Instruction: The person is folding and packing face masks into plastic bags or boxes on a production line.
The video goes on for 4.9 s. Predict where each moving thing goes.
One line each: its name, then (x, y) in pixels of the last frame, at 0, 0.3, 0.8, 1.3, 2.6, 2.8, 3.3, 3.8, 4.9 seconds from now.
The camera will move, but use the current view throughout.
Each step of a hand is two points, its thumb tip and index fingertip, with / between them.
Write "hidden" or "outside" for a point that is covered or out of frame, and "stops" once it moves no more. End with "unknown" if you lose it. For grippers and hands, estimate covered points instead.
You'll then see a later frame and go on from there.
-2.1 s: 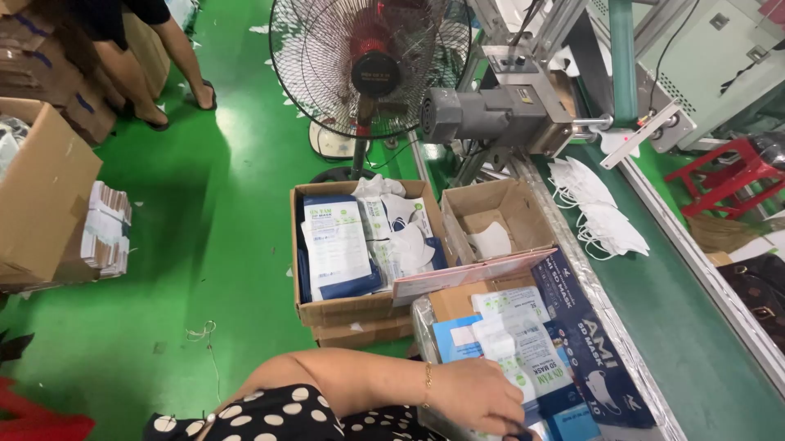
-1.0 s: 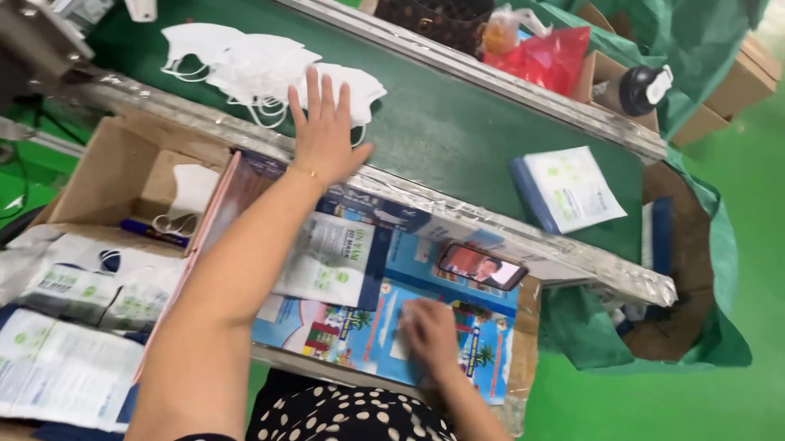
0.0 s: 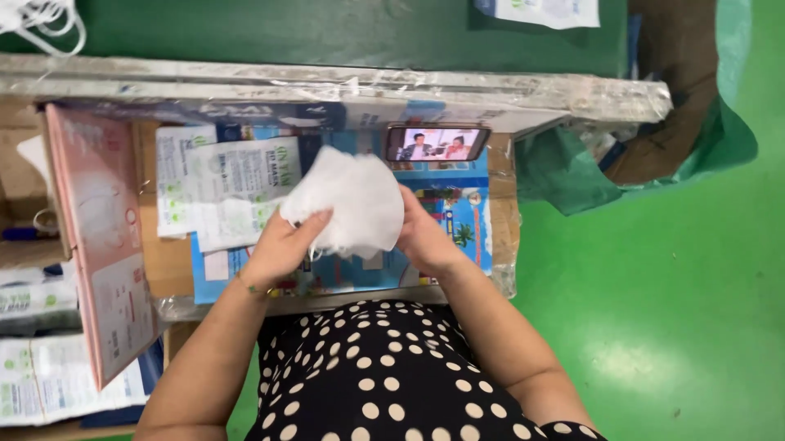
stack of white face masks: (347, 206) (372, 220) (378, 247) (414, 200) hidden hidden hidden hidden hidden
white and navy mask pouch: (249, 191) (249, 191) (249, 191) (258, 182) (339, 265) (333, 245) (363, 272) (467, 79) (648, 25)
stack of white face masks: hidden hidden hidden hidden hidden hidden hidden outside (355, 226)
left hand: (326, 214)/(334, 197) (341, 240)/(327, 177) (357, 259)/(373, 201) (313, 201)/(309, 179) (349, 231)/(345, 219) (319, 211)/(315, 212) (354, 243)/(355, 236) (215, 89)/(178, 40) (339, 248)/(334, 172)
right hand: (384, 228)/(380, 184) (373, 240)/(376, 197) (374, 246)/(363, 228) (416, 215)/(411, 201) (362, 261)/(356, 253) (360, 265)/(351, 230) (364, 249)/(362, 235) (449, 165)/(432, 153) (368, 232)/(382, 177)

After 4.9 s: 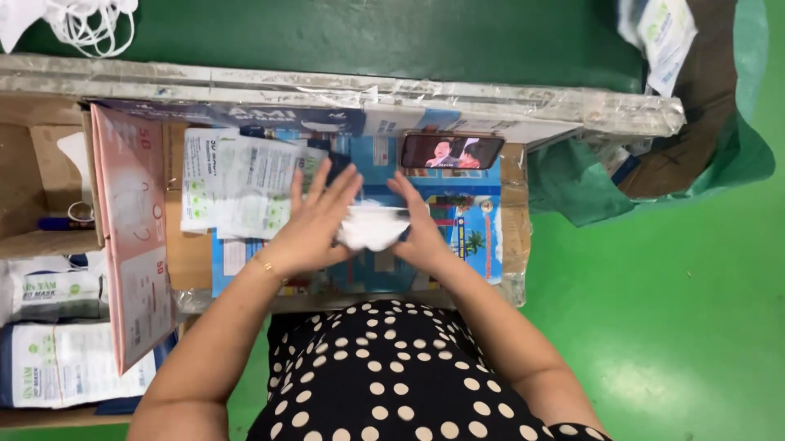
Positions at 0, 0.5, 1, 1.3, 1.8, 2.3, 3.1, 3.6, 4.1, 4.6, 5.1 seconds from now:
stack of white face masks: (372, 228) (380, 209) (382, 223) (402, 246) (380, 232) (392, 226) hidden hidden hidden hidden hidden
white and navy mask pouch: (264, 186) (264, 186) (264, 186) (265, 194) (263, 197) (331, 191) (354, 260) (369, 272) (360, 273) (440, 134) (626, 44)
stack of white face masks: hidden hidden hidden hidden hidden hidden hidden hidden (79, 3) (79, 3) outside
left hand: (354, 250)/(352, 177) (360, 231)/(371, 182) (363, 243)/(381, 195) (330, 215)/(327, 189) (315, 199)/(303, 202) (359, 236)/(346, 235) (362, 231)/(358, 228) (365, 245)/(365, 235) (365, 252)/(361, 245) (252, 124)/(225, 89) outside
right hand: (382, 236)/(398, 183) (392, 222)/(387, 200) (371, 255)/(375, 205) (432, 251)/(421, 233) (405, 246)/(389, 225) (381, 220)/(389, 209) (379, 269)/(373, 260) (376, 247)/(372, 230) (383, 249)/(375, 242) (473, 187)/(453, 185) (400, 222)/(400, 214)

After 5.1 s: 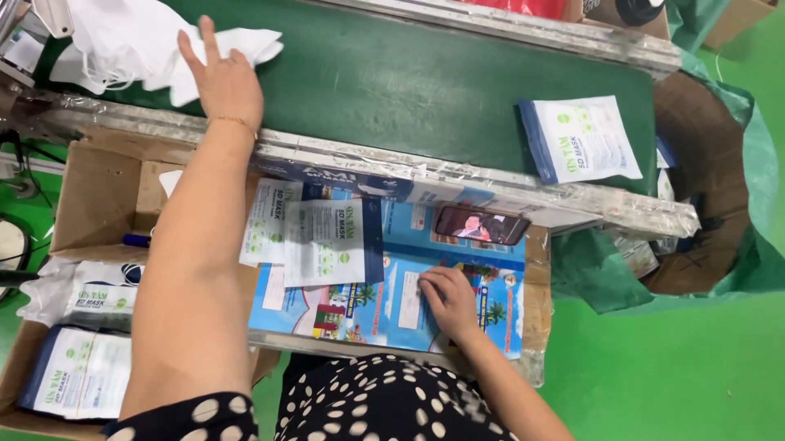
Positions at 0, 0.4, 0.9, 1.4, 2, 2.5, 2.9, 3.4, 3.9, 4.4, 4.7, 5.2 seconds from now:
stack of white face masks: (227, 55) (390, 223) (390, 256) (416, 276) (409, 276) (404, 283) (414, 284) (448, 266) (393, 288) (418, 285) hidden hidden
white and navy mask pouch: (332, 241) (332, 241) (332, 241) (332, 241) (332, 241) (332, 241) (332, 241) (329, 234) (371, 257) (393, 289) (396, 298) (402, 313)
left hand: (246, 70)/(233, 60) (358, 214)/(371, 195) (352, 250)/(364, 239) (387, 280)/(373, 236) (385, 282)/(393, 256) (386, 305)/(395, 244) (385, 291)/(403, 254) (357, 256)/(357, 239) (384, 285)/(376, 282) (383, 271)/(380, 251) (387, 279)/(388, 279) (386, 295)/(386, 283)
right hand: (423, 284)/(424, 277) (463, 276)/(423, 232) (427, 280)/(423, 264) (424, 291)/(428, 268) (406, 298)/(430, 245) (391, 311)/(420, 248) (419, 290)/(417, 273) (443, 288)/(446, 269) (397, 295)/(402, 275) (401, 310)/(396, 298) (397, 320)/(395, 298) (400, 317)/(399, 291)

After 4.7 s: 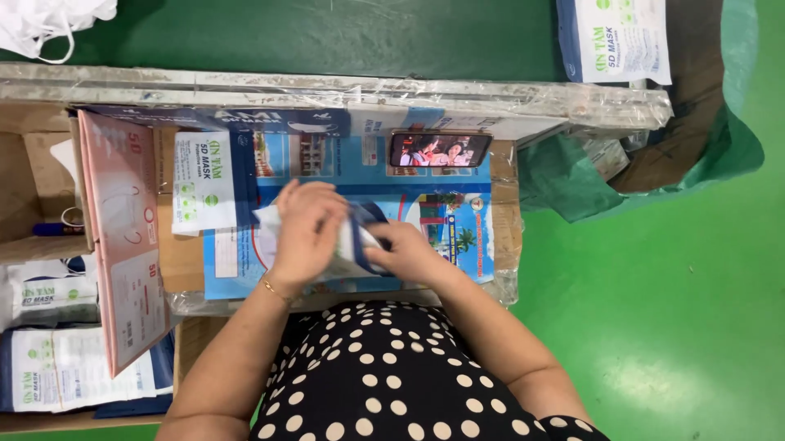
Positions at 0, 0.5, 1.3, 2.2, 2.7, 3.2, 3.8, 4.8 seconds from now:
white and navy mask pouch: (337, 240) (337, 257) (397, 159) (600, 32) stops
stack of white face masks: hidden hidden (74, 13) (257, 43) (368, 198) (377, 225) (377, 222) (382, 241)
left hand: (347, 219)/(348, 219) (348, 236)/(346, 223) (279, 163)/(265, 140) (263, 66)/(263, 42) (347, 240)/(335, 175) (346, 225)/(356, 208) (351, 238)/(368, 193) (288, 201)/(288, 172)
right hand: (368, 259)/(363, 237) (367, 256)/(363, 229) (445, 194)/(432, 199) (387, 221)/(387, 205) (392, 224)/(398, 203) (384, 242)/(392, 198) (383, 238)/(375, 206) (408, 254)/(389, 239)

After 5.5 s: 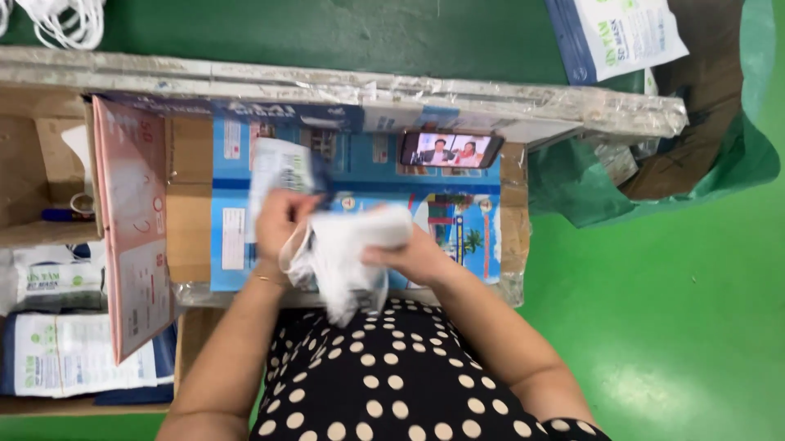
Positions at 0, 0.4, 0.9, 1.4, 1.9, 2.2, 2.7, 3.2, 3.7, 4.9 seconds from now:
stack of white face masks: (352, 251) (374, 210) (372, 211) (382, 233) hidden hidden hidden hidden hidden hidden
white and navy mask pouch: (285, 181) (321, 190) (323, 216) (349, 252) (343, 299) (269, 274) (296, 280) (470, 136) hidden hidden
bundle of empty mask pouches: (81, 355) (81, 355) (81, 355) (81, 355) (81, 355) (81, 355) (81, 355) (81, 355) (96, 350) outside
left hand: (309, 199)/(298, 203) (350, 219)/(339, 214) (354, 229)/(324, 167) (351, 223)/(346, 216) (366, 260)/(368, 254) (305, 220)/(302, 214) (326, 252)/(326, 242) (9, 356)/outside (73, 373)/(71, 383) outside
right hand: (361, 257)/(361, 227) (367, 210)/(373, 195) (368, 243)/(363, 232) (375, 259)/(369, 251) (378, 269)/(362, 252) (360, 257)/(355, 233) (355, 251)/(354, 241) (543, 140)/(523, 122) (371, 231)/(371, 225) (355, 225)/(353, 217)

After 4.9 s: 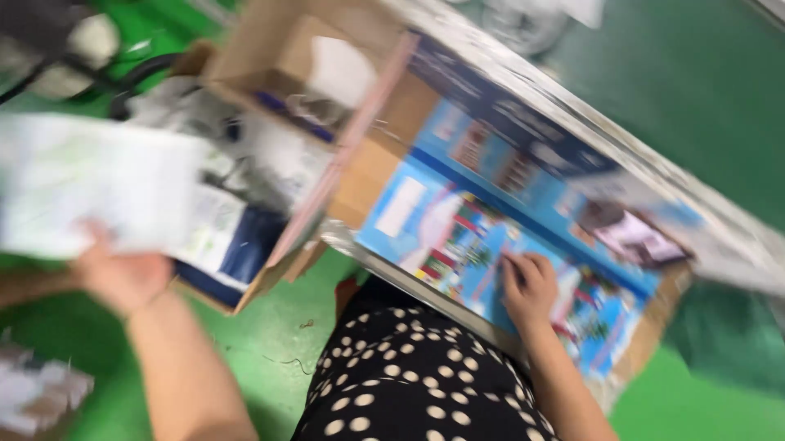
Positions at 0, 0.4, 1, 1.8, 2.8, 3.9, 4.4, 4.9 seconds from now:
bundle of empty mask pouches: (104, 186) (313, 211) (543, 279) (446, 219) (446, 177) (484, 195) stops
stack of white face masks: (535, 33) (535, 33) (535, 33) (535, 33) (535, 33) (535, 33) (602, 58) (519, 271)
left hand: (93, 222)/(81, 196) (295, 190)/(301, 172) (492, 281)/(498, 269) (464, 218)/(481, 198) (491, 256)/(509, 216) (447, 81)/(448, 56) (597, 73)/(625, 45) (518, 297)/(529, 272)
right hand: (509, 266)/(512, 258) (514, 371)/(521, 366) (530, 346)/(537, 333) (562, 316)/(564, 315) (559, 319)/(563, 318) (558, 316)/(569, 304) (559, 318)/(565, 312) (541, 320)/(559, 284)

